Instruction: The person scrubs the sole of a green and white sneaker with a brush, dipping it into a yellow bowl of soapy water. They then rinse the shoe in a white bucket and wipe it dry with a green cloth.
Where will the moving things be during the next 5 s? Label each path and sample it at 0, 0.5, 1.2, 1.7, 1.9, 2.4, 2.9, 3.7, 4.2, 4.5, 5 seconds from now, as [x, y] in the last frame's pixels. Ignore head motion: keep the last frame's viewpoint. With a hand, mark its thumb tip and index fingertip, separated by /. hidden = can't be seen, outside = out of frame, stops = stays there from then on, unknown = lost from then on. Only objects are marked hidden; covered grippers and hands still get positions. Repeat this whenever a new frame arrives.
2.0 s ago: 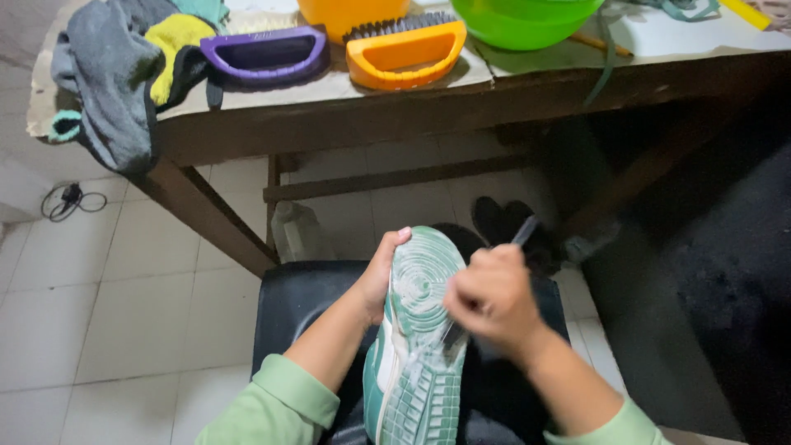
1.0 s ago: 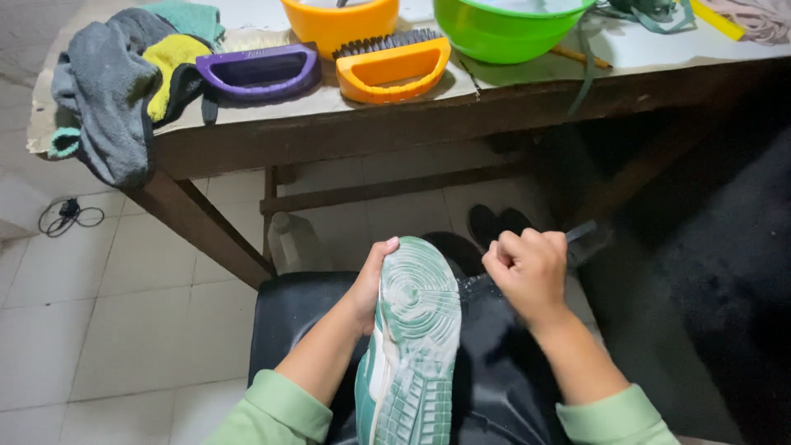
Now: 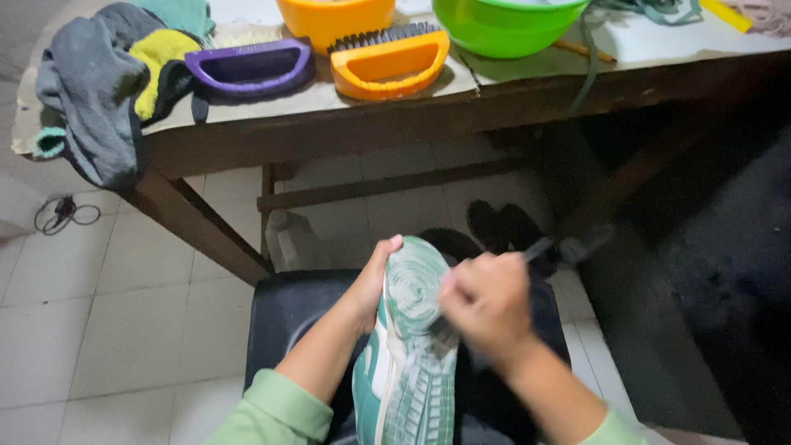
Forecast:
thin black scrubbing brush: [489, 287] [510, 271] [512, 276] [476, 297] [512, 271] [490, 289] [487, 291] [472, 302] [482, 300] [459, 278] [462, 293]
right hand: [453, 269]/[471, 299] [466, 266]/[482, 292] [464, 266]/[481, 294] [446, 275]/[465, 306] [470, 260]/[486, 293] [448, 274]/[467, 301] [437, 281]/[467, 303] [427, 284]/[454, 304] [432, 290]/[460, 307] [412, 271]/[438, 289] [421, 281]/[445, 299]

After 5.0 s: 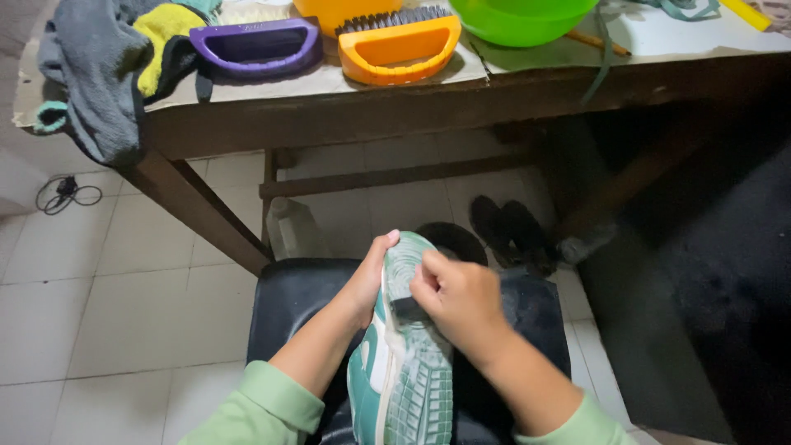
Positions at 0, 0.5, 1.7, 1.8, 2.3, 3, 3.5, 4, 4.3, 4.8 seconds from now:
thin black scrubbing brush: [460, 288] [455, 289] [509, 263] [478, 287] [521, 255] [494, 272] [469, 276] [477, 297] [489, 275] [483, 252]
left hand: [402, 233]/[425, 264] [403, 229]/[424, 259] [402, 218]/[431, 259] [403, 217]/[433, 258] [400, 219]/[430, 259] [396, 225]/[426, 255] [400, 226]/[424, 259] [402, 225]/[426, 261] [401, 225]/[426, 259] [412, 223]/[434, 256]
right hand: [419, 275]/[443, 293] [420, 270]/[442, 292] [464, 254]/[486, 284] [454, 263]/[478, 295] [472, 249]/[491, 276] [452, 256]/[466, 281] [423, 269]/[444, 293] [436, 279]/[458, 305] [449, 255]/[466, 285] [442, 235]/[463, 261]

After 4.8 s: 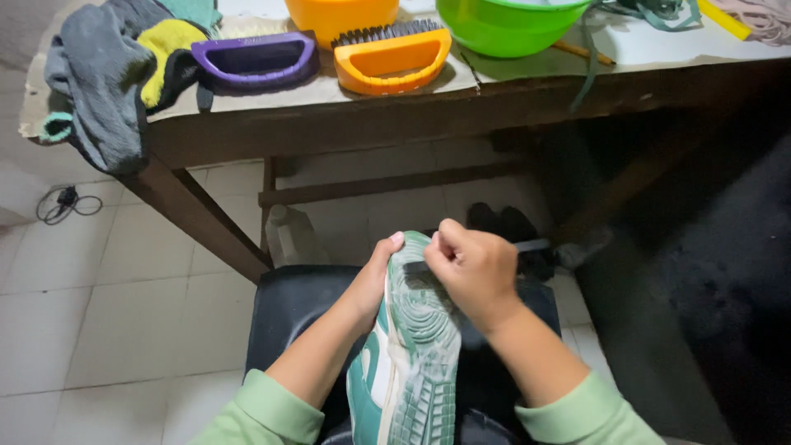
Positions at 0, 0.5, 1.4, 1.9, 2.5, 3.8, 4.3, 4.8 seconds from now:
thin black scrubbing brush: [477, 258] [479, 265] [496, 305] [475, 317] [442, 337] [467, 262] [495, 245] [506, 247]
left hand: [409, 231]/[431, 263] [405, 233]/[429, 262] [401, 244]/[415, 260] [369, 227]/[405, 239] [368, 236]/[396, 237] [342, 277]/[376, 243] stops
right hand: [438, 243]/[458, 268] [438, 248]/[457, 276] [449, 289]/[466, 318] [434, 300]/[423, 278] [424, 322]/[403, 292] [422, 278]/[434, 281] [444, 255]/[455, 260] [458, 261]/[467, 267]

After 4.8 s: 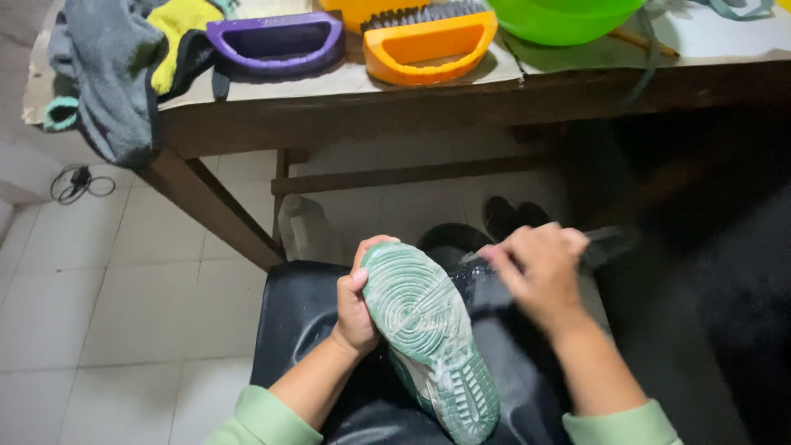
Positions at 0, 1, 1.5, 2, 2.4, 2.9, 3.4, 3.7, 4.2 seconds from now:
green and white sneaker: [433, 341] [429, 336] [429, 337] [426, 331] [421, 339] [403, 290] [401, 297] [423, 345] [418, 300]
thin black scrubbing brush: [539, 247] [545, 259] [524, 274] [513, 289] [540, 275] [564, 282] [516, 370] [518, 386] [525, 303]
left hand: [363, 271]/[398, 237] [360, 257]/[390, 227] [357, 263]/[391, 232] [353, 263]/[391, 231] [347, 263]/[386, 240] [313, 235]/[351, 219] [293, 214]/[347, 208] [349, 267]/[420, 270] [363, 242]/[405, 243]
right hand: [485, 260]/[494, 266] [495, 265]/[508, 277] [481, 282]/[496, 290] [477, 288]/[493, 298] [491, 281]/[505, 289] [530, 273]/[527, 273] [496, 416]/[474, 314] [484, 430]/[468, 354] [512, 324]/[492, 317]

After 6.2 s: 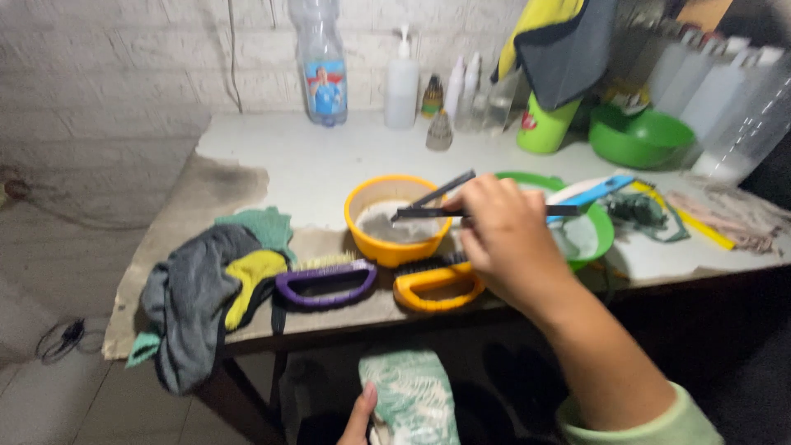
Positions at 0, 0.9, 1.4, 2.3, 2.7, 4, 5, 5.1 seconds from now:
thin black scrubbing brush: [488, 211] outside outside outside outside outside outside outside
right hand: [467, 236]/[451, 222] outside outside outside outside outside outside outside

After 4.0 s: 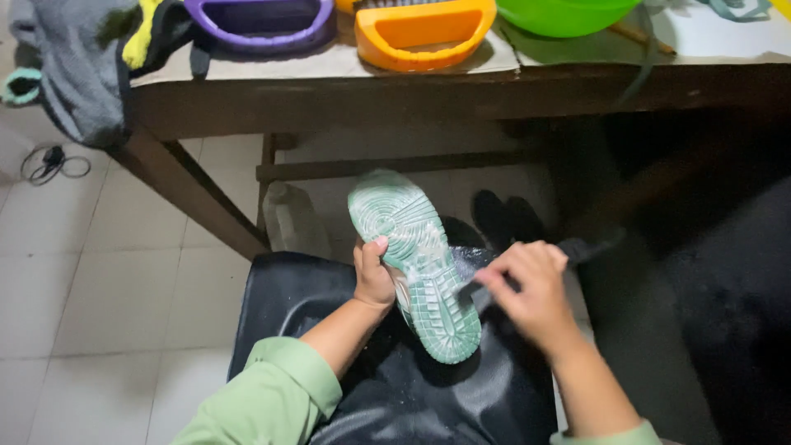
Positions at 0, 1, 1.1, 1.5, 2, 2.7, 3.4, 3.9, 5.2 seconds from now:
thin black scrubbing brush: [525, 266] [547, 261] [524, 285] [576, 269] [542, 289] [570, 278] [527, 312] [560, 306] [539, 313]
left hand: [386, 242]/[388, 225] [381, 242]/[391, 229] [383, 245]/[390, 227] [379, 244]/[394, 232] [379, 244]/[396, 237] [377, 243]/[392, 239] [376, 242]/[392, 240] [373, 241]/[390, 237] [378, 235]/[380, 244]
right hand: [486, 269]/[499, 278] [500, 265]/[513, 276] [492, 278]/[506, 286] [507, 281]/[519, 290] [498, 292]/[509, 302] [507, 287]/[519, 296] [495, 305]/[509, 314] [506, 303]/[519, 313] [501, 313]/[515, 320]

